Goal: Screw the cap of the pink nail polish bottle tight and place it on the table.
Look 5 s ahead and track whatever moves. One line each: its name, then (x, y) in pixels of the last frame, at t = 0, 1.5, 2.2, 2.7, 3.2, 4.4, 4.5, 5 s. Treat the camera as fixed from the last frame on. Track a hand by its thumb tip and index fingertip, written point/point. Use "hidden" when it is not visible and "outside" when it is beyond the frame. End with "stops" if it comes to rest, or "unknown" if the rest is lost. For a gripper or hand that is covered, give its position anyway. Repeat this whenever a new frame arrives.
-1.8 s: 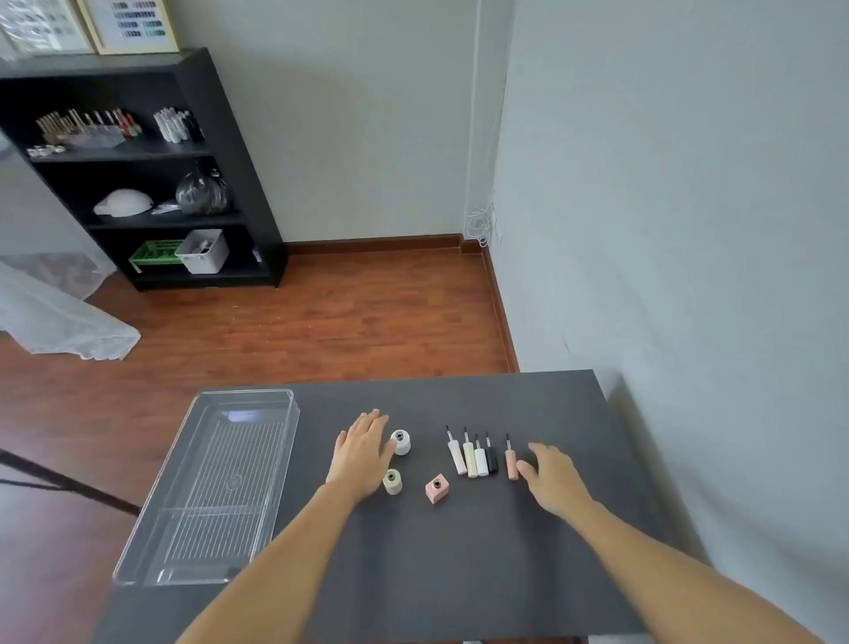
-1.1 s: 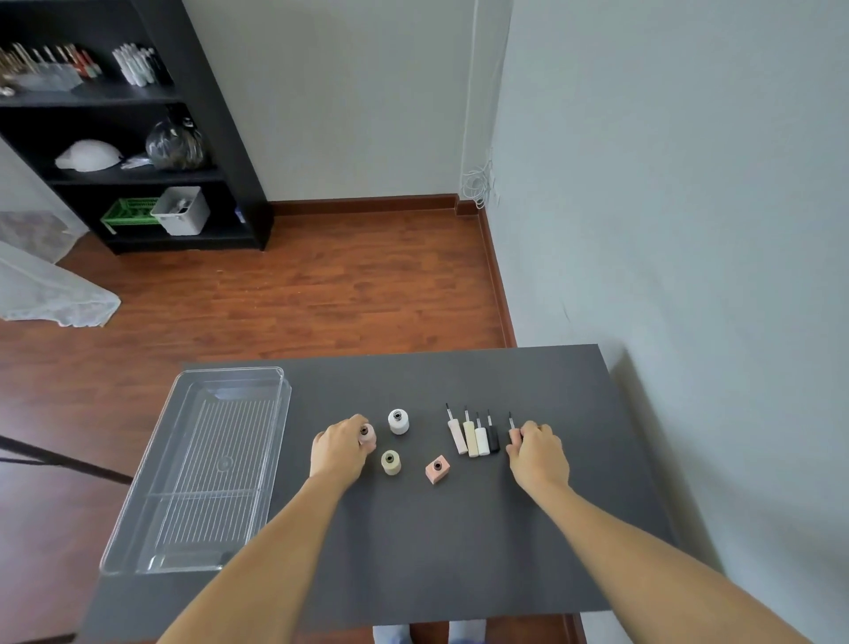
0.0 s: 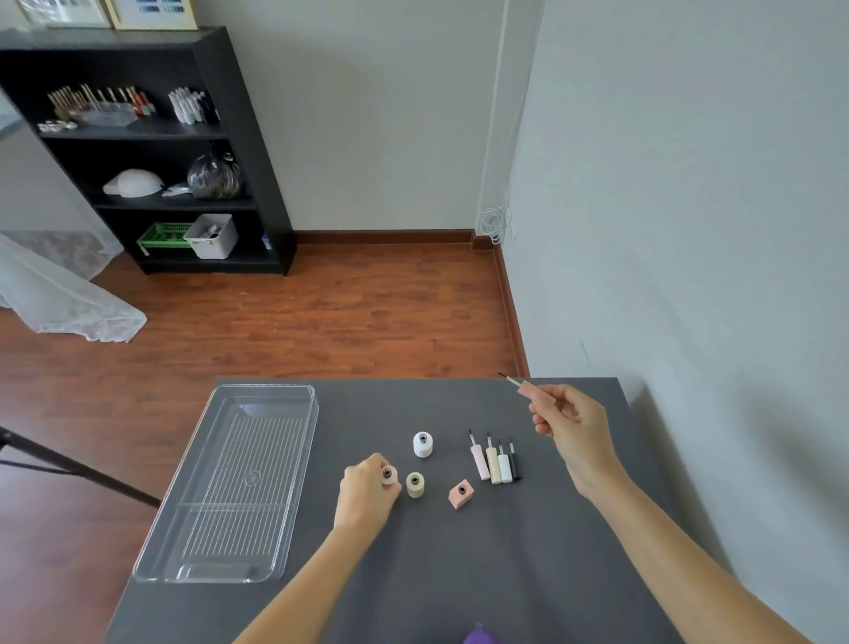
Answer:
pink square nail polish bottle: (460, 495) (462, 492) (464, 480) (479, 341) (493, 293) (497, 296) (498, 296) (503, 272)
pink brush cap: (533, 393) (536, 399) (539, 403) (542, 274) (528, 224) (540, 226) (540, 227) (517, 228)
left hand: (385, 482)/(387, 481) (467, 514)/(460, 471) (474, 483)/(463, 486) (491, 346)/(486, 341) (511, 296)/(505, 289) (515, 302)/(510, 290) (517, 302)/(510, 292) (522, 273)/(517, 273)
right hand: (527, 390)/(526, 395) (536, 403)/(532, 402) (537, 404)/(532, 403) (554, 257)/(541, 270) (526, 203)/(525, 219) (543, 204)/(540, 219) (539, 205)/(538, 222) (494, 216)/(517, 217)

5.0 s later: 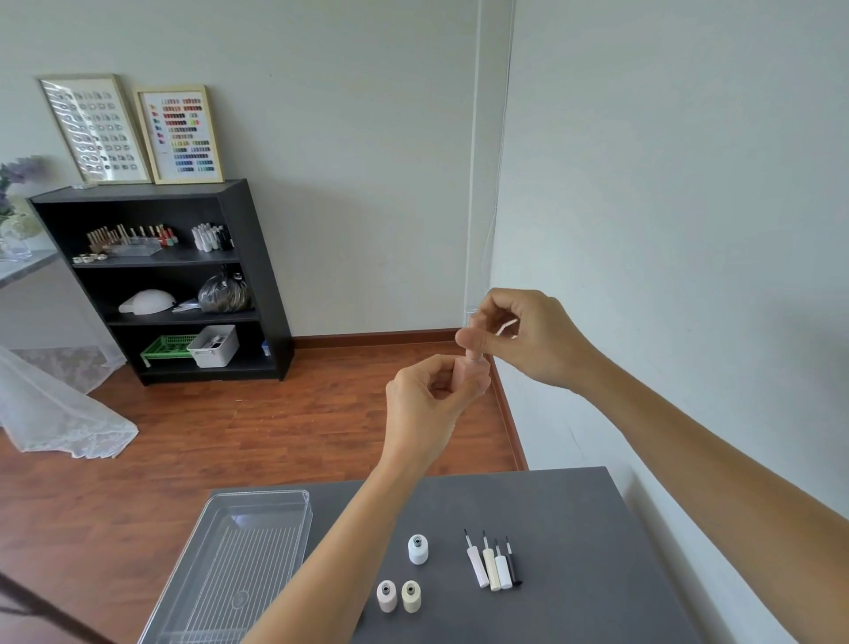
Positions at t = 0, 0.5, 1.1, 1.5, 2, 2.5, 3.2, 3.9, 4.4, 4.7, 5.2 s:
pink square nail polish bottle: (471, 373) (472, 348) (474, 344) (470, 352) (469, 356) (472, 357) (476, 364) (473, 390) (489, 481) (496, 502) (491, 508)
pink brush cap: (475, 340) (475, 316) (476, 308) (473, 317) (474, 321) (477, 324) (476, 324) (478, 361) (496, 460) (502, 483) (495, 490)
left hand: (485, 374)/(481, 373) (487, 348)/(481, 356) (488, 346)/(484, 352) (486, 352)/(477, 361) (482, 358)/(475, 363) (485, 360)/(480, 359) (490, 357)/(487, 362) (483, 392)/(477, 395) (432, 511)/(423, 491) (416, 553)/(420, 524) (418, 564)/(424, 540)
right hand: (454, 333)/(475, 331) (445, 310)/(484, 299) (449, 312)/(485, 290) (463, 315)/(465, 299) (474, 324)/(458, 301) (482, 326)/(460, 300) (466, 316)/(458, 310) (470, 362)/(467, 347) (497, 467)/(493, 462) (508, 492)/(499, 489) (500, 502)/(494, 499)

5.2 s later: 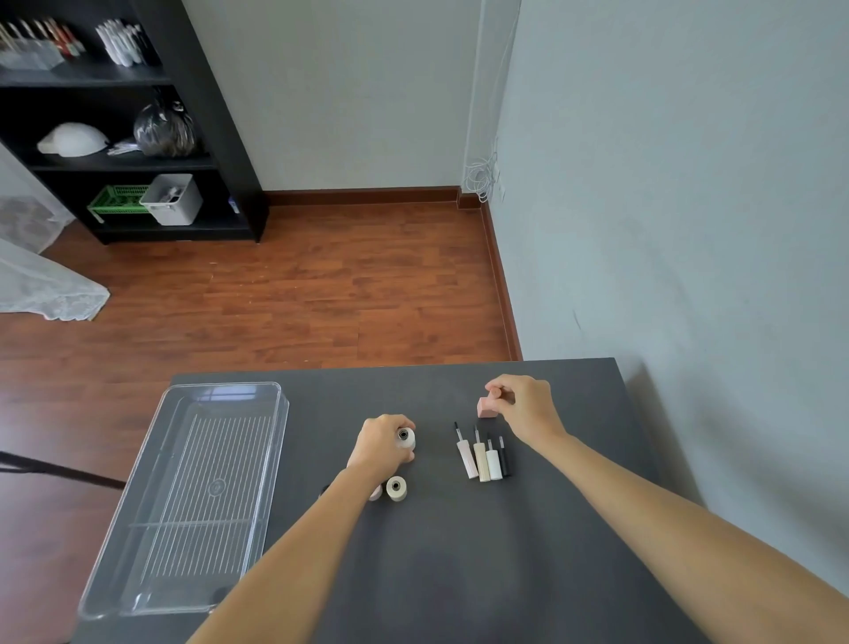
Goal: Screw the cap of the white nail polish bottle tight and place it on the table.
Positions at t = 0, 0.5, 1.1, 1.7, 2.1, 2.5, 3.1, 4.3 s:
white nail polish bottle: (406, 438) (395, 433) (389, 444) (419, 372) (443, 302) (451, 281) (458, 281) (477, 279)
white brush cap: (494, 465) (494, 465) (489, 451) (524, 362) (531, 214) (503, 146) (474, 218) (489, 219)
left hand: (405, 457)/(412, 432) (403, 447)/(401, 423) (400, 456)/(399, 431) (440, 380)/(439, 351) (478, 310)/(456, 276) (494, 288)/(466, 261) (500, 286)/(468, 252) (517, 281)/(492, 256)
right hand: (498, 400)/(491, 396) (497, 472)/(499, 443) (486, 470)/(490, 444) (509, 363)/(498, 346) (532, 198)/(507, 211) (488, 121)/(501, 164) (473, 219)/(435, 187) (484, 224)/(470, 189)

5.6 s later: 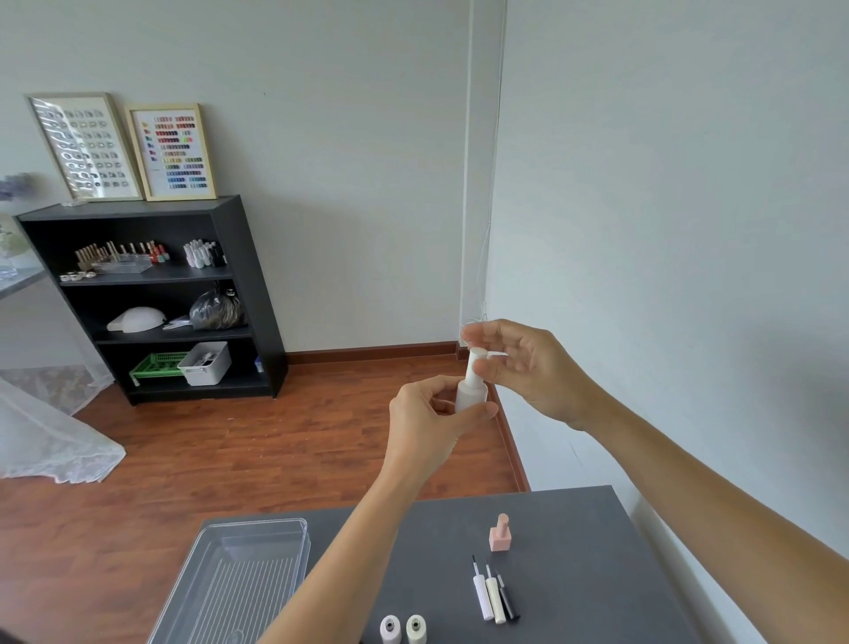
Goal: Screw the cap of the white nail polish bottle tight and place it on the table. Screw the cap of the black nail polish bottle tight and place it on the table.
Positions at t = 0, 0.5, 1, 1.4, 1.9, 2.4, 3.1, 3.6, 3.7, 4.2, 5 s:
white nail polish bottle: (471, 396) (475, 399) (475, 417) (480, 500) (531, 572) stops
white brush cap: (476, 364) (480, 370) (480, 390) (490, 477) (537, 555) stops
black nail polish bottle: outside outside outside outside outside (354, 637) (353, 581) (398, 470) (409, 447) (436, 387) (442, 385)
black brush cap: (508, 604) (508, 604) (508, 604) (508, 604) (508, 604) (508, 604) (509, 584) (478, 428) (473, 395) (450, 315) (447, 355)
left hand: (495, 402)/(480, 386) (499, 408)/(486, 394) (494, 419)/(485, 414) (476, 532)/(468, 479) outside/(368, 605) outside/(355, 631) (364, 600)/(356, 575) (426, 476)/(413, 457) (435, 450)/(423, 432) (465, 389)/(452, 374) (471, 383)/(461, 369)
right hand: (469, 365)/(463, 342) (477, 369)/(470, 354) (473, 387)/(470, 375) (486, 479)/(485, 471) (542, 560)/(533, 553) (529, 570)/(524, 550) (523, 596)/(526, 596) (479, 423)/(479, 424) (473, 386)/(472, 390) (449, 311)/(443, 302) (436, 338)/(440, 322)

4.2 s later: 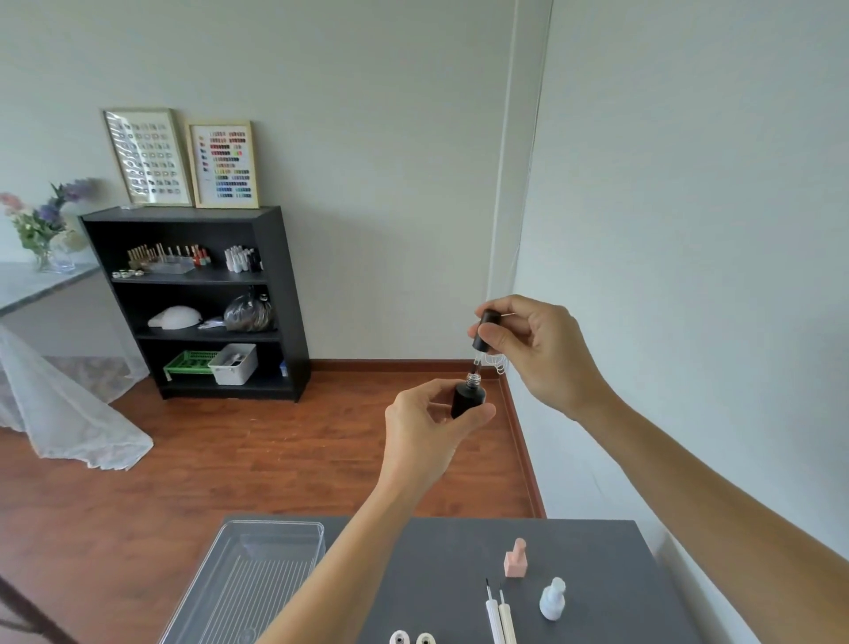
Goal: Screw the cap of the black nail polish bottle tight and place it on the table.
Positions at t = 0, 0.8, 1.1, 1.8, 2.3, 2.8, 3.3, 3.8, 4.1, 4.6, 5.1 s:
black nail polish bottle: (467, 400) (473, 398) (478, 400) (487, 404) (494, 406) (501, 411) (505, 420) (507, 491) (549, 537) (562, 572) hidden
black brush cap: (486, 331) (480, 369) (486, 365) (495, 371) (504, 373) (510, 379) (513, 390) (517, 466) (559, 517) (571, 557) hidden
light pink nail polish bottle: (399, 637) (399, 637) (399, 637) (399, 637) (399, 637) (399, 637) (399, 637) (399, 637) (399, 637) outside (383, 612)
left hand: (492, 405)/(480, 389) (499, 399)/(490, 385) (503, 402)/(492, 389) (512, 408)/(499, 392) (518, 411)/(508, 395) (523, 417)/(512, 400) (524, 425)/(515, 410) (508, 510)/(491, 466) (419, 614)/(424, 554) outside/(401, 636) (389, 634)/(390, 621)
right hand: (482, 327)/(476, 318) (468, 353)/(472, 337) (467, 366)/(485, 357) (468, 374)/(504, 370) (480, 378)/(503, 369) (498, 379)/(498, 367) (503, 391)/(500, 375) (508, 471)/(508, 460) (554, 522)/(554, 517) (572, 569)/(566, 557) (553, 542)/(541, 531)

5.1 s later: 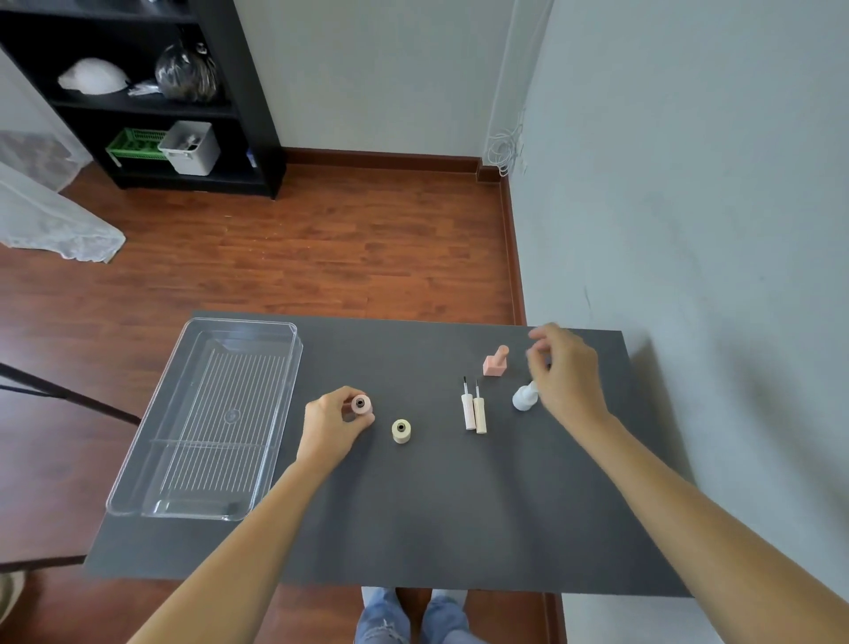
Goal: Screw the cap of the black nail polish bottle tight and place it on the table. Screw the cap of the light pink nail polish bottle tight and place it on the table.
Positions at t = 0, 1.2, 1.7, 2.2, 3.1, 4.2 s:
light pink nail polish bottle: (361, 405) (387, 343) (461, 224) (498, 181) (515, 196) (508, 209)
light pink brush cap: (468, 412) (466, 331) (559, 96) (548, 69) (539, 130) (526, 152)
left hand: (368, 420)/(369, 410) (410, 351)/(405, 337) (491, 244)/(477, 225) (526, 213)/(511, 187) (536, 215)/(521, 195) (528, 226)/(513, 207)
right hand: (542, 353)/(531, 342) (469, 338)/(472, 340) (561, 92)/(542, 58) (543, 61)/(523, 22) (495, 112)/(553, 120) (507, 148)/(518, 131)

